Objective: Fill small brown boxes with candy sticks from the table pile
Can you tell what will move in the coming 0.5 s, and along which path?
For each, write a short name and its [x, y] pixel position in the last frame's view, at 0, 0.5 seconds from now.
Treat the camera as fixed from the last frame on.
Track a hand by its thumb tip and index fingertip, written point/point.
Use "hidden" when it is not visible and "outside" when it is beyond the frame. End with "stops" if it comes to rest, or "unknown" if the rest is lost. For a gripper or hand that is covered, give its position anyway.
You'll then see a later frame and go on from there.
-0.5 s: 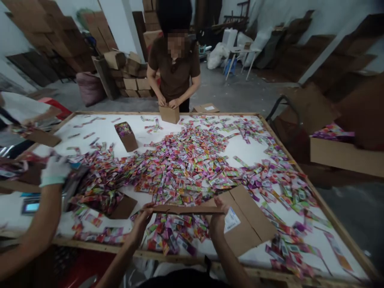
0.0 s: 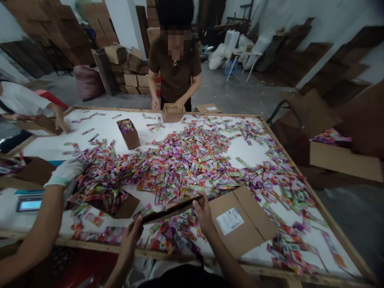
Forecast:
left hand: [140, 218]/[143, 219] [160, 215]/[153, 198]
right hand: [194, 200]/[197, 190] [184, 211]/[183, 199]

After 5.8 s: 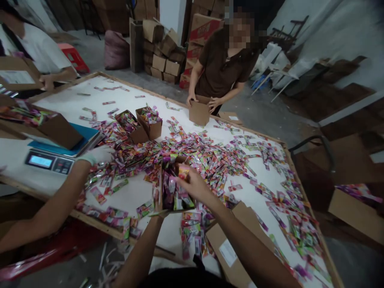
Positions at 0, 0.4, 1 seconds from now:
small brown folding cardboard box: hidden [146, 183] [126, 198]
right hand: [176, 178]/[178, 169] [160, 183]/[160, 185] [183, 210]/[183, 205]

